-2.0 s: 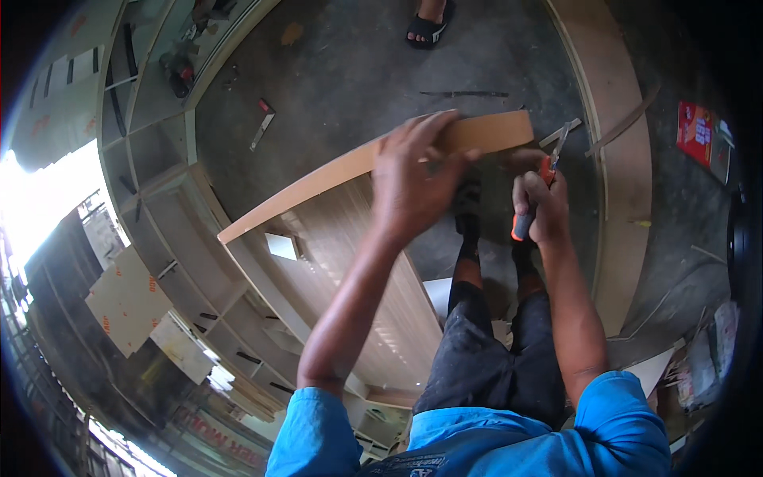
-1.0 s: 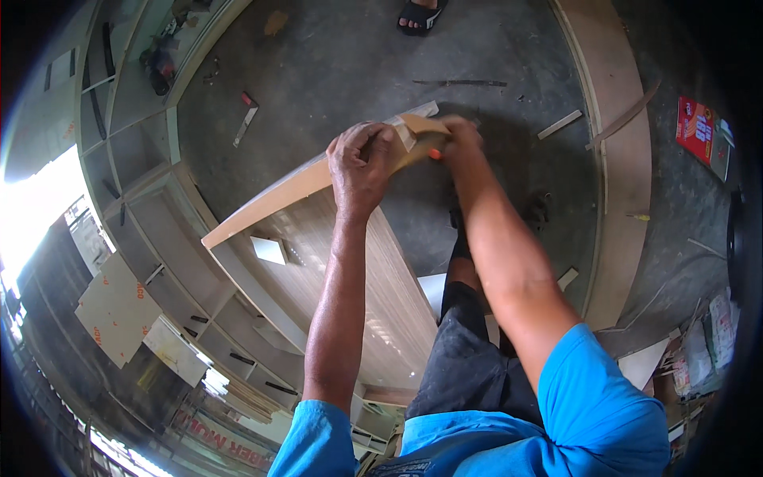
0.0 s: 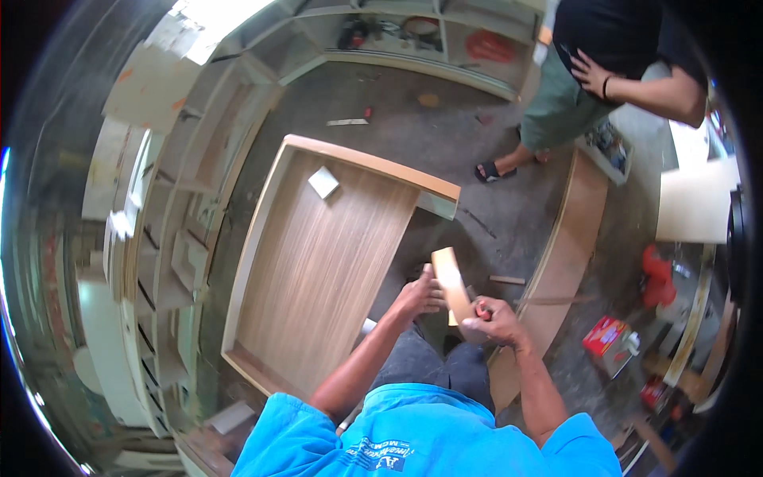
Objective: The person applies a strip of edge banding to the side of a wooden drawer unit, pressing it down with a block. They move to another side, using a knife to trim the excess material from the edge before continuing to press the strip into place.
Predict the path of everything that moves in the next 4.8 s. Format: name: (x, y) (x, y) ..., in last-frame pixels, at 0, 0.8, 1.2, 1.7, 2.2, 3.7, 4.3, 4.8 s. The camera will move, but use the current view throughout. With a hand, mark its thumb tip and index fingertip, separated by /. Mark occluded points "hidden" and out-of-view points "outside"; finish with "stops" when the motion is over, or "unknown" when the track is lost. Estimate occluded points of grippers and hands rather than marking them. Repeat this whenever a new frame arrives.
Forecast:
orange and black utility knife: (479, 310) (355, 457) outside outside (256, 476) outside outside (310, 445)
tan edge banding strip: (451, 280) outside outside outside outside (219, 468) (259, 457) (263, 409)
left hand: (426, 268)/(441, 285) outside/(262, 473) outside outside (280, 475)/(282, 471) (185, 449)/(186, 444) (215, 420)/(214, 415) (231, 380)/(230, 373)
right hand: (467, 325)/(478, 320) (333, 456)/(337, 452) outside outside outside/(254, 475) outside outside (302, 448)/(315, 450)

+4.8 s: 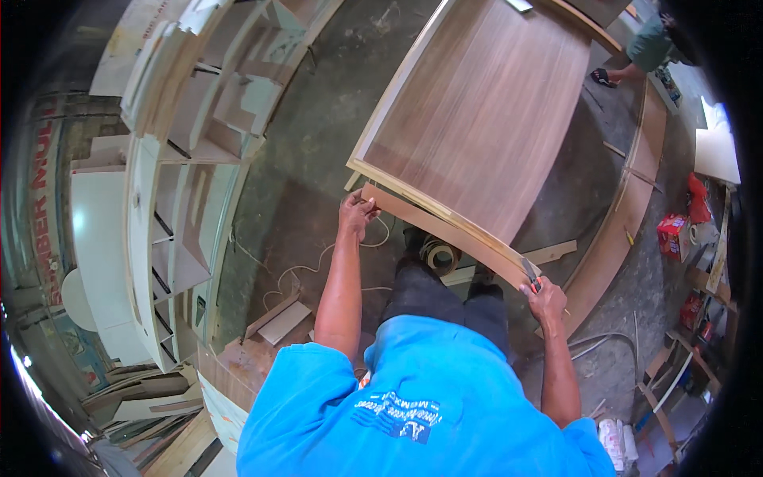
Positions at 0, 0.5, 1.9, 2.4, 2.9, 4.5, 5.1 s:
orange and black utility knife: (533, 278) (512, 248) stops
tan edge banding strip: (448, 234) (423, 202) (421, 202) stops
left hand: (373, 198)/(367, 190) (364, 181)/(359, 175) (364, 176)/(353, 175) stops
right hand: (522, 287)/(537, 287) (499, 253)/(517, 258) (499, 255)/(514, 254) (498, 250)/(512, 253) stops

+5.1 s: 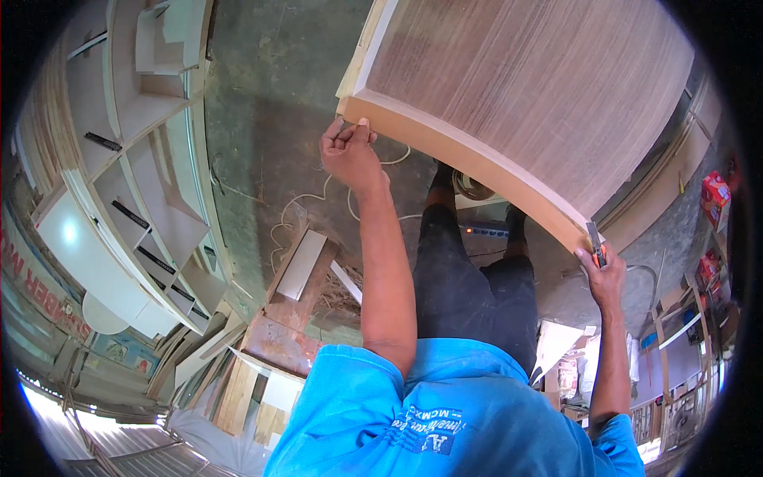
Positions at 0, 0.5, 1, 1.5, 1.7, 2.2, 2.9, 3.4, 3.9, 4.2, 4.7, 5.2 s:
orange and black utility knife: (597, 247) (597, 247) (594, 244) (589, 239) (587, 235) (580, 231) (617, 261) (610, 245) (610, 245) (620, 258) (620, 253) (615, 261)
tan edge banding strip: (477, 166) (478, 166) (485, 171) (491, 176) (499, 184) (523, 199) (550, 216) (548, 215) (545, 212) (566, 222) (564, 226) (559, 220)
left hand: (364, 119)/(345, 118) (361, 119)/(343, 118) (388, 125)/(384, 102) (458, 174)/(458, 141) (485, 195)/(492, 161) (517, 211)/(529, 186) (510, 202)/(530, 180) (532, 221)/(550, 199) (558, 235)/(572, 218) (557, 233)/(572, 218) (568, 246)/(592, 232) (582, 254)/(598, 240)
right hand: (581, 250)/(594, 255) (580, 250)/(594, 255) (578, 249)/(594, 256) (575, 247)/(591, 255) (573, 245)/(589, 250) (570, 242)/(585, 243) (605, 268)/(609, 269) (599, 255)/(607, 253) (599, 255)/(607, 254) (607, 261)/(613, 262) (609, 256)/(611, 259) (608, 259)/(613, 254)

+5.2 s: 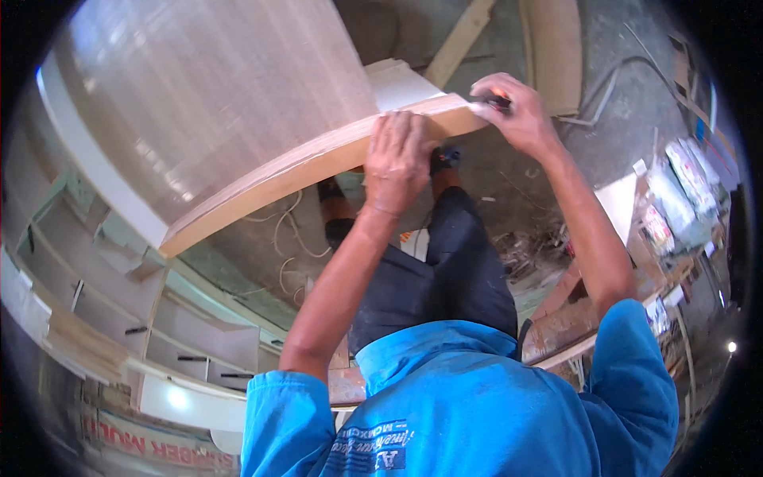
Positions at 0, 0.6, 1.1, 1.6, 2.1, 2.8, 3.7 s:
orange and black utility knife: (492, 101) (476, 145) (469, 168) (398, 159) (173, 211) (180, 218) (576, 135)
tan edge banding strip: (328, 163) (298, 178) (281, 183) (251, 197) (229, 213) (252, 194) (322, 162)
left hand: (430, 145)/(418, 115) (428, 149)/(416, 116) (367, 178)/(332, 144) (191, 247)/(188, 254) (188, 235)/(196, 234) (188, 238)/(198, 238) (434, 142)/(420, 108)
right hand: (474, 111)/(480, 97) (472, 136)/(458, 108) (470, 145)/(462, 106) (394, 160)/(389, 138) (176, 229)/(184, 210) (181, 231)/(187, 218) (566, 141)/(578, 144)

